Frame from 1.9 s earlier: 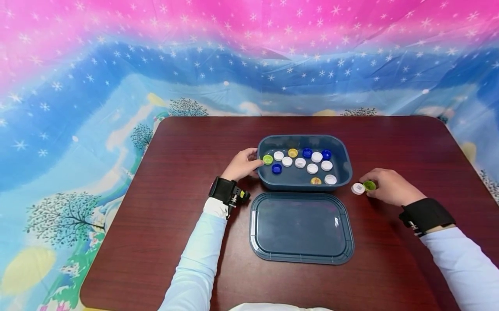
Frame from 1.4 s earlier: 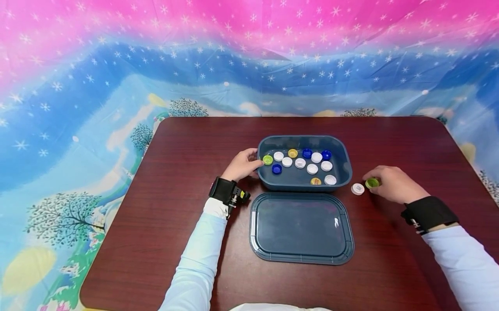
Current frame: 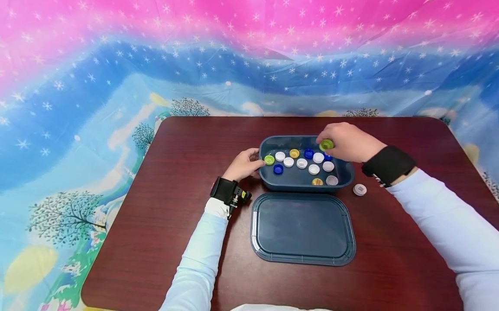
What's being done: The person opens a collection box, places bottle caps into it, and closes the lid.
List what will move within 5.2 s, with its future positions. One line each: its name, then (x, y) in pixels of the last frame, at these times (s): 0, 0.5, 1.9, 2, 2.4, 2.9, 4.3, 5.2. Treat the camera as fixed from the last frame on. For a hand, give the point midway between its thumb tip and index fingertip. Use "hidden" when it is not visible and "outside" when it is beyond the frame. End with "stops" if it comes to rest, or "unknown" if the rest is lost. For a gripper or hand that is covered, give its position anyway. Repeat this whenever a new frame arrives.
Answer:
green bottle cap: (327, 144) (287, 162) hidden hidden hidden (274, 180) stops
right hand: (322, 149) (284, 168) (272, 181) (272, 181) (273, 180) (273, 177) (370, 165) (356, 192)

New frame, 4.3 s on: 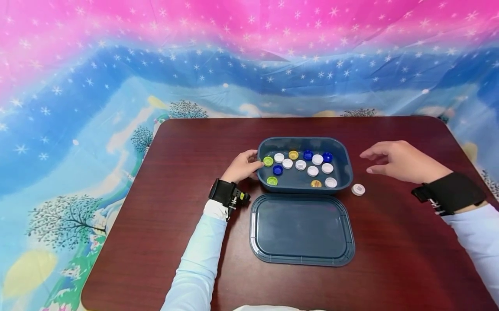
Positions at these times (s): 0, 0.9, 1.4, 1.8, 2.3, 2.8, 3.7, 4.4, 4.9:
white bottle cap: (358, 189) (358, 188) (357, 189) (359, 188) (369, 175) (357, 152) (295, 165) (288, 177) (288, 178)
right hand: (367, 165) (354, 192) (355, 193) (357, 191) (367, 176) (353, 155) (293, 169) (284, 178) (285, 180)

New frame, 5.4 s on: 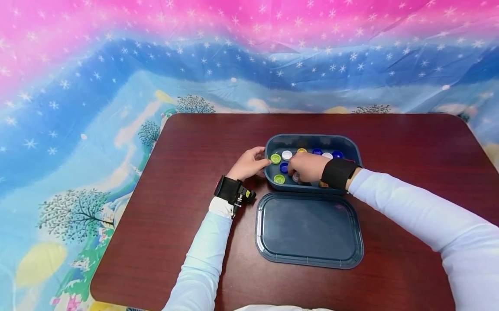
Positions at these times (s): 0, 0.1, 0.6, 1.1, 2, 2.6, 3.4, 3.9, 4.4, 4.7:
left hand: (270, 155) (270, 155) (270, 154) (270, 154) (272, 156) (266, 151) (264, 205) (259, 226) stops
right hand: (293, 178) (294, 178) (302, 163) (353, 146) (363, 163) (372, 162) (367, 226) (368, 246) stops

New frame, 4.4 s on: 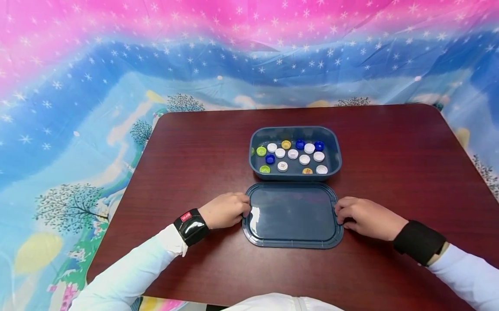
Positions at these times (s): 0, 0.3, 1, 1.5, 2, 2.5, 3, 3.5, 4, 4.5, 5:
blue-gray plastic box lid: (292, 214) (292, 215) (295, 213) (303, 197) (306, 164) (300, 145) (298, 143) (295, 146) stops
left hand: (242, 216) (243, 217) (241, 213) (244, 197) (249, 170) (251, 140) (255, 134) (252, 145) (254, 148) stops
right hand: (343, 228) (343, 228) (349, 222) (360, 200) (361, 166) (352, 137) (342, 132) (337, 136) (337, 139) stops

